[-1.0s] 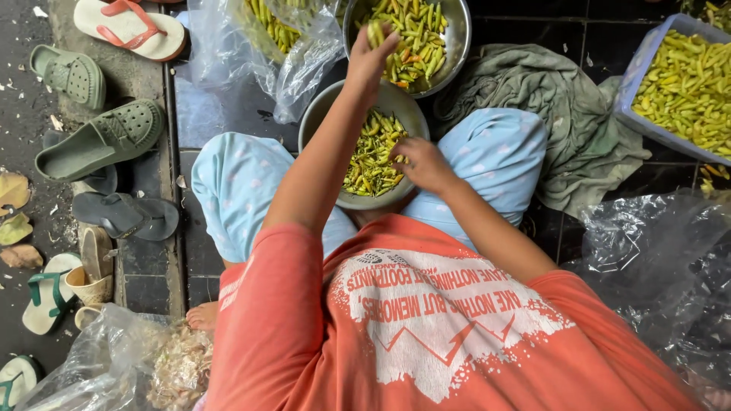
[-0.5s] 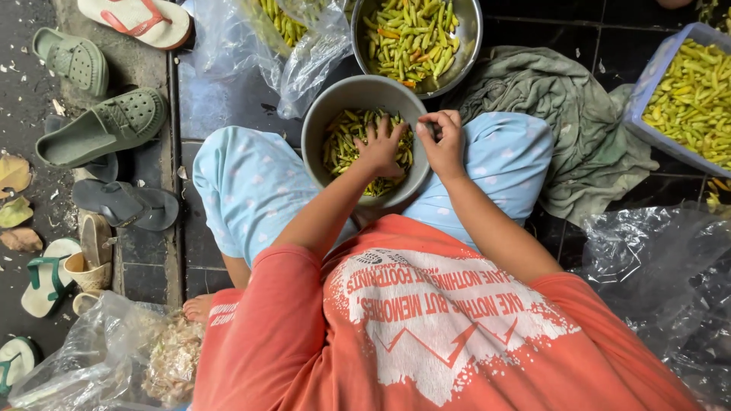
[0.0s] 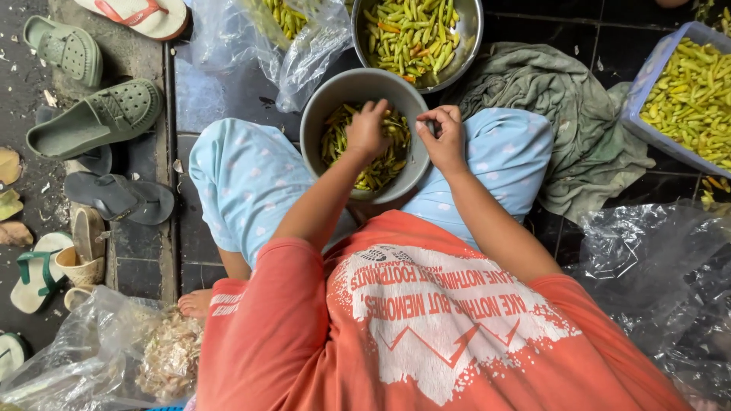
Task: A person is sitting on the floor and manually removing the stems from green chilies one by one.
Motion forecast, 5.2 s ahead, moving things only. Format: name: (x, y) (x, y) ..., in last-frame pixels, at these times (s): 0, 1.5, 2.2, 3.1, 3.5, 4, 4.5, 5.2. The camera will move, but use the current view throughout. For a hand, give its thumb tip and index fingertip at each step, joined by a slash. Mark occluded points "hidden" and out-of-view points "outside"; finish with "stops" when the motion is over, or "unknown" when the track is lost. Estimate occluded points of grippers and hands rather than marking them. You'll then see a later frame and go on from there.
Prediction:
small bunch of green chilies: hidden hidden (357, 112) (342, 145) (358, 119) (336, 145) (349, 130) (349, 163)
left hand: (389, 139)/(386, 108) (337, 139)/(340, 129) (367, 107)/(364, 107) (352, 137)/(355, 134) (376, 123)/(373, 114) (346, 140)/(344, 138) (364, 125)/(363, 123) (348, 146)/(352, 141)
right hand: (418, 123)/(420, 119) (364, 113)/(370, 105) (369, 106)/(373, 103) (381, 131)/(380, 119) (368, 106)/(371, 105) (363, 133)/(367, 129) (355, 111)/(365, 120) (366, 128)/(369, 123)

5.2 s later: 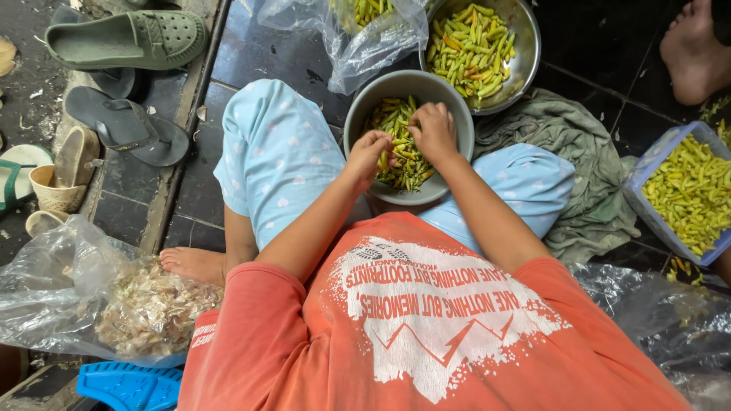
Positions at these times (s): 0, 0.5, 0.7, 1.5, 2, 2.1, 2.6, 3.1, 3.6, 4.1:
small bunch of green chilies: (384, 158) (390, 146) (393, 142) (377, 142) (403, 133) (412, 122) (397, 131) (382, 154) (399, 164) (388, 159)
left hand: (388, 141)/(392, 138) (398, 136)/(397, 137) (402, 133)/(403, 138) (378, 119)/(383, 124) (409, 109)/(420, 111) (417, 104)/(417, 105) (413, 135)/(411, 129) (392, 138)/(387, 139) (400, 143)/(401, 145) (386, 135)/(391, 139)
right hand: (408, 129)/(413, 125) (401, 140)/(406, 137) (403, 136)/(408, 139) (396, 140)/(396, 132) (413, 116)/(410, 117) (425, 104)/(424, 102) (423, 117)/(421, 133) (411, 150)/(415, 144) (410, 158)/(411, 164) (416, 127)/(420, 121)

